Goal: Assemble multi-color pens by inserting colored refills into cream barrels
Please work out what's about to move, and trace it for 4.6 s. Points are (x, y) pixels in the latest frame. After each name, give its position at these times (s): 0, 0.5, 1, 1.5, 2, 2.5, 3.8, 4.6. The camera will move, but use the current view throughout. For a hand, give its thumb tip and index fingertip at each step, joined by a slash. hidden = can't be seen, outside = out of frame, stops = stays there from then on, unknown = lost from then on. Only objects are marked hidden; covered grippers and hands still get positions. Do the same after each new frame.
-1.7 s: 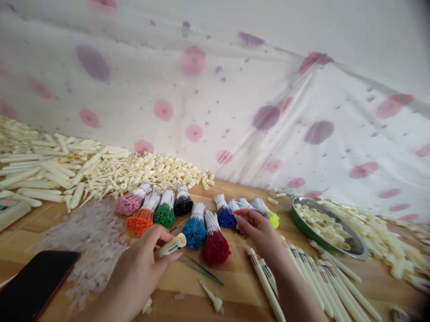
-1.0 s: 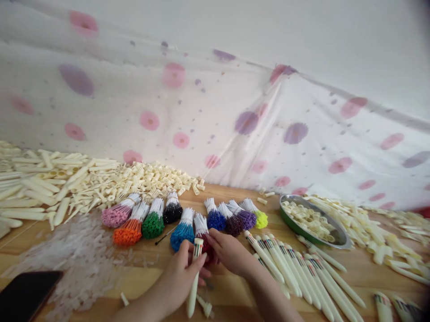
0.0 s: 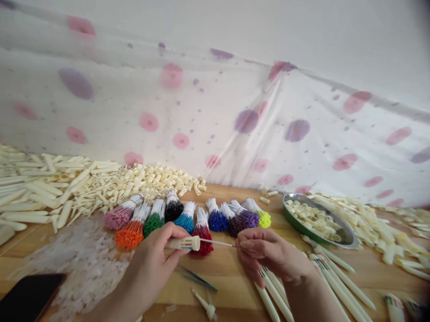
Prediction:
cream pen barrel: (177, 243) (180, 247) (183, 250) (182, 249) (183, 253) (184, 255) (186, 261) (184, 257)
red-tipped refill: (218, 243) (217, 251) (211, 256) (210, 254) (211, 257) (210, 257) hidden hidden
left hand: (182, 248)/(185, 243) (180, 250)/(183, 247) (184, 252)/(188, 249) (184, 255)/(187, 251) (181, 256)/(186, 253) (177, 261)/(188, 257) (198, 270)/(188, 258) (184, 253)/(184, 255)
right hand: (240, 246)/(254, 264) (242, 249)/(260, 269) (228, 254)/(244, 274) (225, 251)/(241, 272) (228, 254)/(244, 270) (217, 256)/(232, 267) (209, 266)/(198, 264) (202, 266)/(193, 269)

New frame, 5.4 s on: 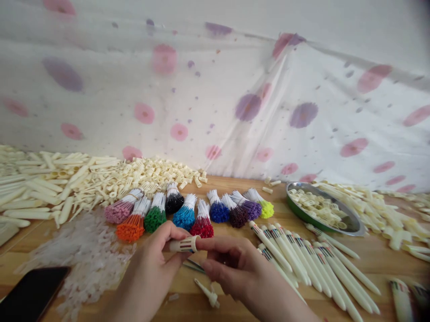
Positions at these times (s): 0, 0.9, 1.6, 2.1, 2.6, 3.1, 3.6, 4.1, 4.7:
cream pen barrel: (178, 246) (180, 241) (180, 240) (173, 234) (180, 238) (175, 250) (169, 241) (179, 238) (175, 231)
left hand: (189, 246)/(188, 246) (176, 238)/(186, 239) (173, 240)/(185, 239) (184, 233)/(176, 233) (190, 239)/(186, 240) (189, 239)/(187, 238) (185, 231)/(180, 232) (189, 241)/(182, 240) (179, 234)/(182, 230)
right hand: (198, 260)/(187, 252) (195, 253)/(190, 250) (190, 249)/(202, 250) (238, 210)/(236, 210) (239, 208)/(241, 212) (239, 209)/(241, 214) (219, 207)/(223, 205) (216, 211)/(217, 206) (235, 237)/(244, 257)

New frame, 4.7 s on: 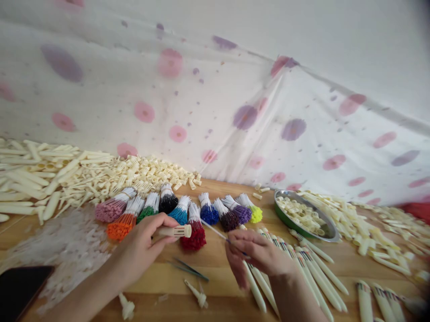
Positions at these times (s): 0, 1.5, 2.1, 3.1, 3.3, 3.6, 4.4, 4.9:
cream pen barrel: (170, 232) (182, 261) (176, 240) (187, 239) (188, 239) (190, 241) (186, 240) (180, 238)
blue-tipped refill: (217, 233) (209, 269) (202, 245) (205, 241) (207, 242) hidden hidden hidden
left hand: (174, 235)/(176, 230) (177, 260)/(193, 257) (172, 240)/(185, 233) (183, 242)/(192, 233) (183, 242)/(193, 234) (184, 245)/(194, 237) (179, 243)/(189, 235) (177, 242)/(184, 237)
right hand: (229, 239)/(236, 259) (224, 278)/(236, 289) (205, 249)/(197, 251) (210, 242)/(202, 241) (210, 244)/(204, 242) (208, 243)/(204, 248) (202, 252)/(194, 243) (209, 245)/(203, 242)

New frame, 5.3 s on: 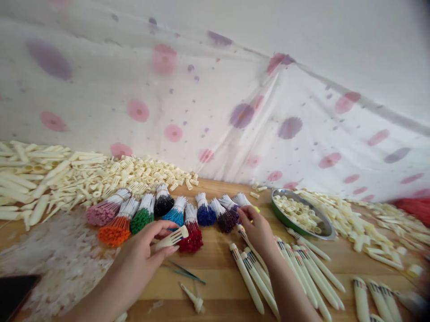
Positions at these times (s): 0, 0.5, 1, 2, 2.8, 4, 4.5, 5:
cream pen barrel: (167, 241) (168, 242) (169, 242) (168, 238) (167, 238) (140, 282) (149, 297) (148, 299)
brown-tipped refill: hidden hidden hidden hidden hidden (193, 281) (186, 292) (185, 294)
left hand: (171, 244)/(175, 229) (174, 246)/(178, 234) (175, 245)/(180, 235) (173, 240)/(176, 232) (174, 239)/(176, 230) (128, 287)/(152, 266) (132, 295)/(163, 272) (139, 298)/(159, 273)
right hand: (237, 210)/(237, 215) (229, 217)/(229, 222) (227, 214)/(229, 212) (223, 208)/(223, 205) (222, 214)/(221, 214) (219, 284)/(226, 298) (212, 291)/(220, 307) (211, 297)/(218, 314)

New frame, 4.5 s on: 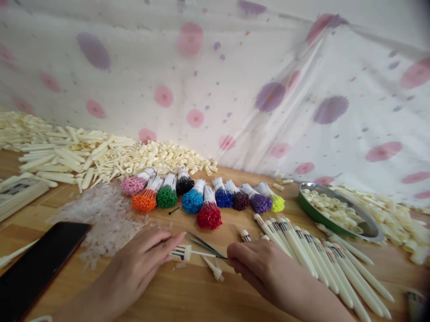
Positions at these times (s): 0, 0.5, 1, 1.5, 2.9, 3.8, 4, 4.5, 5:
cream pen barrel: (175, 252) (174, 253) (176, 258) (179, 260) (174, 253) (167, 252) (166, 249) (167, 251) (171, 254)
brown-tipped refill: (207, 256) (206, 258) (206, 263) (201, 266) hidden hidden hidden hidden hidden
left hand: (160, 248)/(187, 234) (166, 252)/(183, 235) (168, 256)/(185, 240) (174, 261)/(184, 246) (172, 259)/(177, 244) (170, 247)/(170, 239) (169, 246)/(169, 239) (171, 249)/(172, 243) (177, 254)/(174, 250)
right hand: (233, 259)/(240, 274) (231, 264)/(238, 279) (228, 265)/(232, 282) (206, 267)/(202, 272) (196, 267)/(184, 257) (219, 234)/(214, 234) (259, 191)/(256, 197) (256, 198)/(255, 195) (255, 201)/(255, 203)

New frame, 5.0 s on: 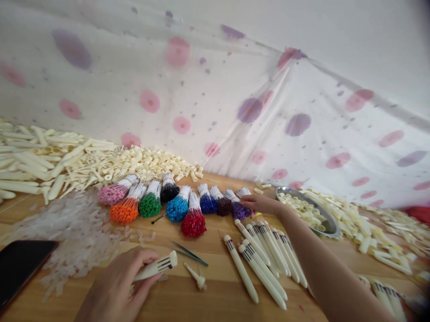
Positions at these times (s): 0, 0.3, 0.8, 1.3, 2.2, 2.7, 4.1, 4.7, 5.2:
cream pen barrel: (152, 268) (153, 270) (156, 269) (166, 282) (170, 286) (167, 278) (171, 277) (174, 281) (177, 276)
purple-tipped refill: hidden hidden (215, 263) (200, 288) (200, 297) hidden hidden hidden hidden
left hand: (158, 267)/(156, 263) (162, 268)/(158, 263) (159, 270)/(163, 262) (157, 281)/(170, 274) (164, 286)/(174, 279) (160, 279)/(171, 271) (155, 279)/(171, 270) (155, 285)/(173, 276) (163, 281)/(177, 272)
right hand: (238, 206)/(237, 208) (243, 206)/(248, 213) (238, 272)/(253, 285) (225, 295)/(240, 306) (224, 312)/(240, 315) (193, 268)/(194, 291) (187, 287)/(177, 290) (187, 296)/(184, 297) (193, 288)/(185, 282)

